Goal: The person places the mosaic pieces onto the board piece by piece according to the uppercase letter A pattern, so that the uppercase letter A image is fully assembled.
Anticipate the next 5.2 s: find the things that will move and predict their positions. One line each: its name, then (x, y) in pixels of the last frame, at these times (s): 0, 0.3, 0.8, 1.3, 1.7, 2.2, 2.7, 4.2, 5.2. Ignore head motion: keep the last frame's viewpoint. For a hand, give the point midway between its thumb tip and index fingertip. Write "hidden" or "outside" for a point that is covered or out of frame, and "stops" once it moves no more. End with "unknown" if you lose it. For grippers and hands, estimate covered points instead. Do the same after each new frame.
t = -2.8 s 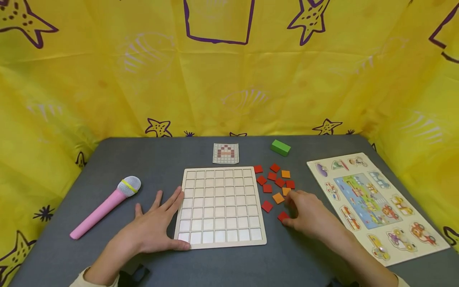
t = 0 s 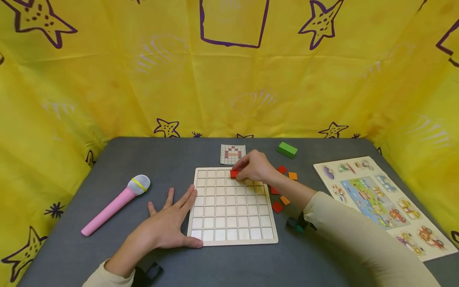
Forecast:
red square mosaic tile: (268, 170) (268, 170) (268, 170) (268, 170) (268, 170) (268, 170) (268, 170) (265, 168) (243, 177)
right hand: (232, 176) (229, 175) (228, 175) (228, 175) (237, 168) (259, 165) (269, 171) (264, 170) (241, 180)

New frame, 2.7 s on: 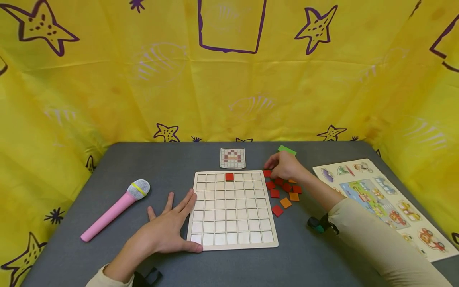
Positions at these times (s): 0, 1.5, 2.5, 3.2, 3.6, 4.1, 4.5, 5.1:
red square mosaic tile: (268, 174) (264, 171) (242, 180) (240, 184) stops
right hand: (268, 174) (263, 173) (240, 183) (238, 187) (237, 186) (247, 178) (261, 177) (275, 180)

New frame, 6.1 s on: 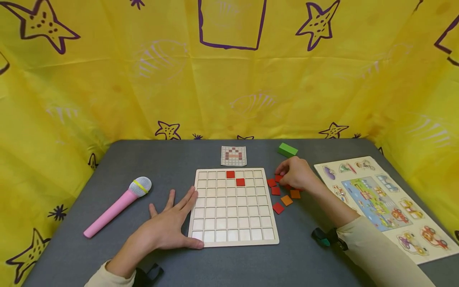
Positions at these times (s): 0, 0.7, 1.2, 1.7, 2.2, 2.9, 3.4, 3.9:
red square mosaic tile: (278, 178) (275, 174) (263, 174) (246, 176) (233, 179) (223, 181) stops
right hand: (277, 179) (273, 176) (260, 176) (244, 179) (230, 182) (220, 184) stops

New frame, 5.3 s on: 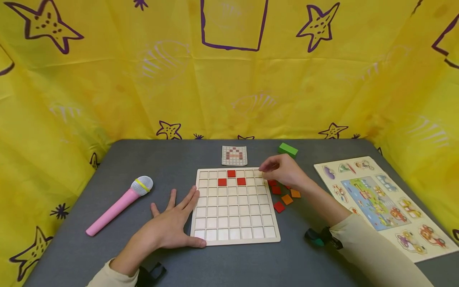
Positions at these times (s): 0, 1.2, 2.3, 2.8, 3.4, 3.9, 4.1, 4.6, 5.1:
red square mosaic tile: (273, 183) (271, 181) (266, 178) (258, 180) (254, 183) (252, 187) stops
right hand: (260, 176) (272, 182) (265, 179) (256, 181) (254, 186) (251, 189) stops

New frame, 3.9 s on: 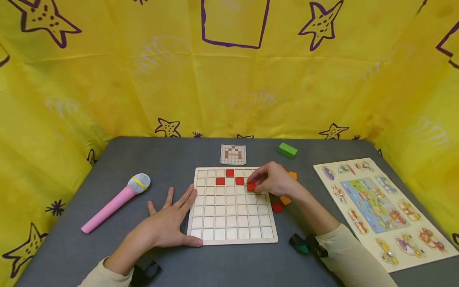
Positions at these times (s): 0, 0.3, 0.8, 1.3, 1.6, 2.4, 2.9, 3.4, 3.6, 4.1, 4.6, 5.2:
red square mosaic tile: hidden (284, 170) (284, 170) (284, 170) (284, 170) (284, 170) (284, 170) (282, 170) (281, 169) (281, 168) (280, 168) (271, 170)
right hand: (250, 189) (250, 190) (249, 192) (249, 192) (251, 188) (273, 167) (280, 168) (280, 171) (280, 171) (280, 170) (279, 170) (269, 172)

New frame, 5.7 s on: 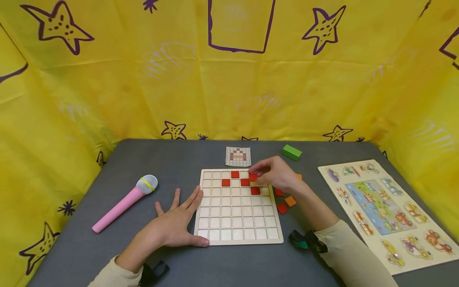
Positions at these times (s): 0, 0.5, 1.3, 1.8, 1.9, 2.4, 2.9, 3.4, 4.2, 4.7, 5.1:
red square mosaic tile: (253, 177) (234, 183) (218, 190) stops
right hand: (250, 179) (231, 186) (216, 193) (213, 194) (213, 194) (214, 194) (222, 188) (245, 181) (276, 187) (278, 192) (278, 191)

